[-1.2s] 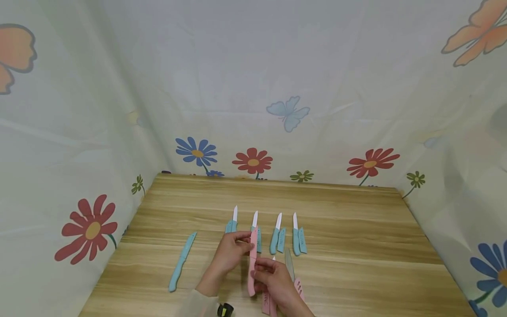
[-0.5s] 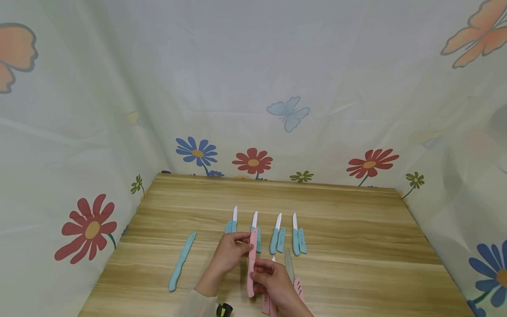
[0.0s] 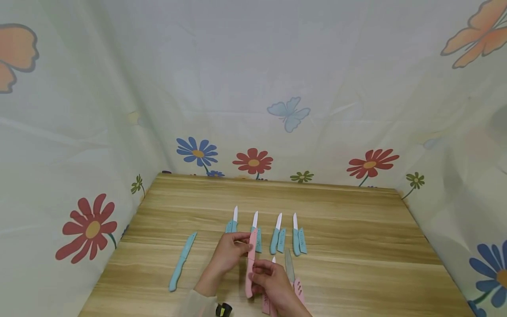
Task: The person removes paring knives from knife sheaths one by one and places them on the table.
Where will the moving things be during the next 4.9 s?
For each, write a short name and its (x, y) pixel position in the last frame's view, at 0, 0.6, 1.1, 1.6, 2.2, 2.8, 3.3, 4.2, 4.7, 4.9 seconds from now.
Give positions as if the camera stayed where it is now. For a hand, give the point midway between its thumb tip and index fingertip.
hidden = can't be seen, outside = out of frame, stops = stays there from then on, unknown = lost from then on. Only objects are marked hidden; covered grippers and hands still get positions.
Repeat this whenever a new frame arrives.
pink-handled paring knife: (250, 270) (249, 271) (248, 273) (248, 275) (247, 279) (244, 286) (244, 287) (246, 282) (242, 282) (240, 282)
pink knife sheath: (253, 244) (253, 245) (252, 245) (252, 245) (250, 243) (246, 236) (245, 236) (232, 260) (227, 279) (226, 282)
left hand: (256, 237) (256, 238) (256, 238) (255, 238) (253, 235) (250, 229) (248, 228) (237, 252) (232, 270) (232, 272)
right hand: (254, 265) (253, 268) (253, 268) (251, 272) (250, 277) (248, 286) (246, 289) (251, 278) (246, 276) (245, 277)

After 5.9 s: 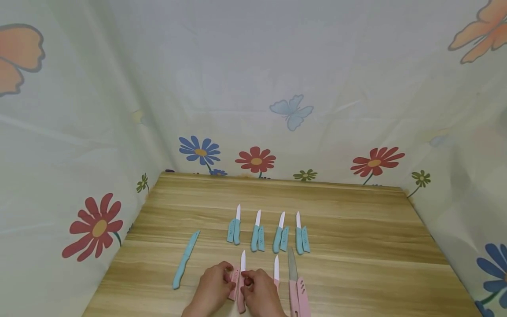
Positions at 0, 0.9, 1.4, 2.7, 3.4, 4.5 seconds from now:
teal-handled paring knife: (184, 263) (184, 263) (184, 263) (188, 261) (193, 271) (208, 263)
teal knife sheath: (193, 242) (193, 242) (193, 242) (192, 244) (194, 250) (208, 238)
left hand: (238, 272) (237, 272) (222, 263) (197, 257) (197, 259) (212, 250)
right hand: (246, 276) (247, 278) (236, 270) (202, 266) (201, 270) (217, 258)

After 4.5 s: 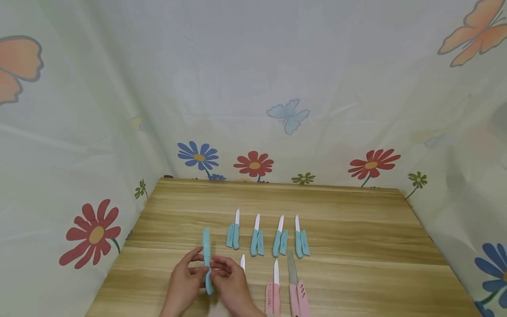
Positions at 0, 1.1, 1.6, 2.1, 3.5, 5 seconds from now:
teal-handled paring knife: (208, 268) (249, 261) (267, 257) (278, 255) (279, 256) (276, 263)
teal knife sheath: (207, 242) (250, 237) (268, 233) (277, 232) (279, 234) (276, 237)
left hand: (211, 255) (253, 250) (270, 248) (280, 246) (281, 244) (278, 233)
right hand: (217, 262) (256, 254) (273, 250) (283, 248) (284, 251) (281, 258)

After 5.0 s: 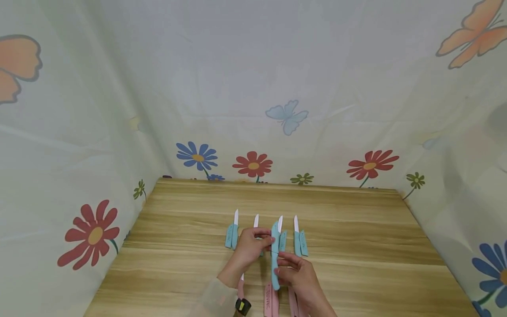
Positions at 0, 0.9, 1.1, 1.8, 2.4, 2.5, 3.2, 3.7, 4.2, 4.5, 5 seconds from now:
teal-handled paring knife: (275, 263) (274, 266) (274, 266) (274, 268) (273, 271) (273, 271) (272, 275) (272, 280) stops
right hand: (280, 258) (279, 263) (279, 264) (279, 265) (277, 268) (277, 269) (278, 274) (278, 279) stops

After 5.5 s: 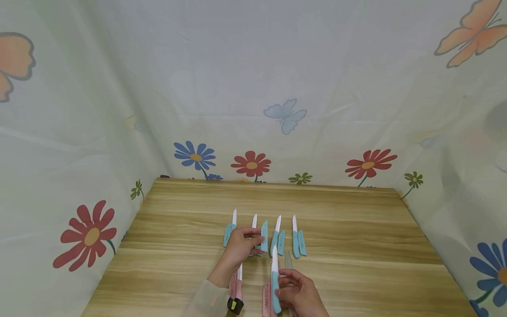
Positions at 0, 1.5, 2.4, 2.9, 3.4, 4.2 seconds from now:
teal-handled paring knife: (275, 279) (308, 242) (317, 231) stops
teal knife sheath: (265, 236) (294, 237) (307, 231) (309, 232) (312, 231) (313, 229)
left hand: (268, 233) (295, 234) (308, 228) (309, 229) (309, 229) (312, 226)
right hand: (280, 278) (312, 241) (322, 231) stops

